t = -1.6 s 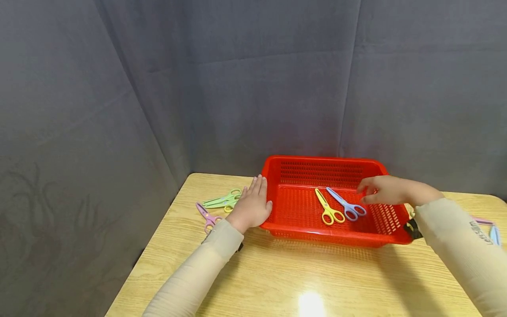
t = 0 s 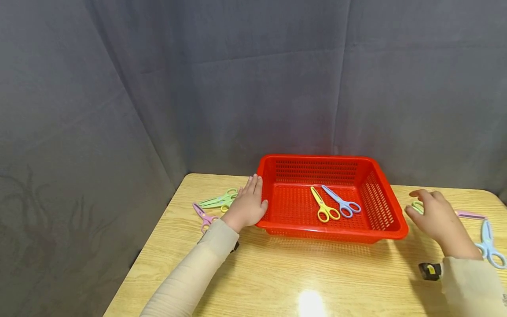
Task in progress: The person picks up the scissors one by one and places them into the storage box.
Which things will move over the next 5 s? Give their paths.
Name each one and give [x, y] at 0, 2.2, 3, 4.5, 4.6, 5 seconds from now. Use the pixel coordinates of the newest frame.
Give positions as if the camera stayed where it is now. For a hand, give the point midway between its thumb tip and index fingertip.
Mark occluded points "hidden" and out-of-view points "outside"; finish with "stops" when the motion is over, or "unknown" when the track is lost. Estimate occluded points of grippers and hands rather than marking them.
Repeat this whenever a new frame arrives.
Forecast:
light blue scissors: [488, 245] [488, 245] [491, 241] hidden [472, 210] [454, 203]

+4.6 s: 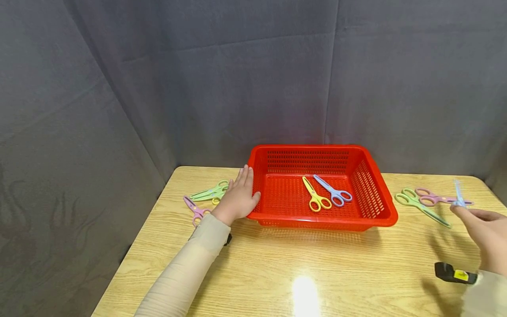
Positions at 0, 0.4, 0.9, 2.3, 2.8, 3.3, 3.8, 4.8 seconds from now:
light blue scissors: [459, 197] [442, 191] [426, 183] [361, 186] [357, 190] [349, 193] [342, 194] [342, 197]
right hand: [447, 209] [434, 199] [416, 191] [360, 196] [354, 199] [348, 199] [340, 203] [336, 207]

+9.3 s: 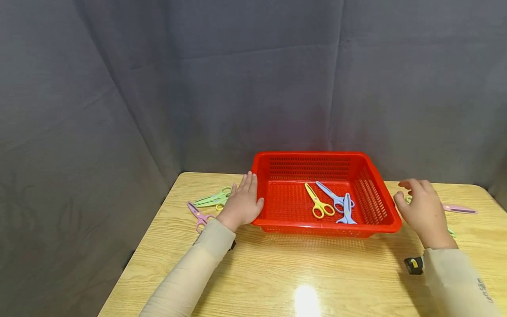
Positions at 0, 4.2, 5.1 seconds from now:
light green scissors: [412, 203] hidden [405, 190]

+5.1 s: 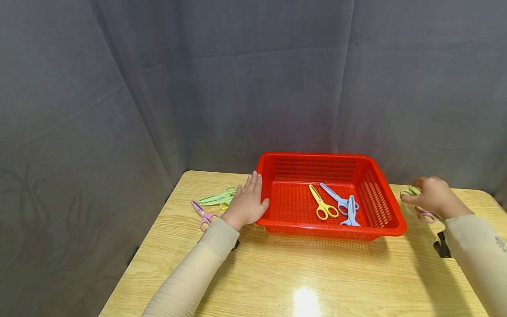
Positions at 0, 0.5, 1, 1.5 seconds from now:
light green scissors: [414, 193] [413, 184] [404, 178] [387, 171]
right hand: [399, 191] [399, 183] [391, 177] [377, 171]

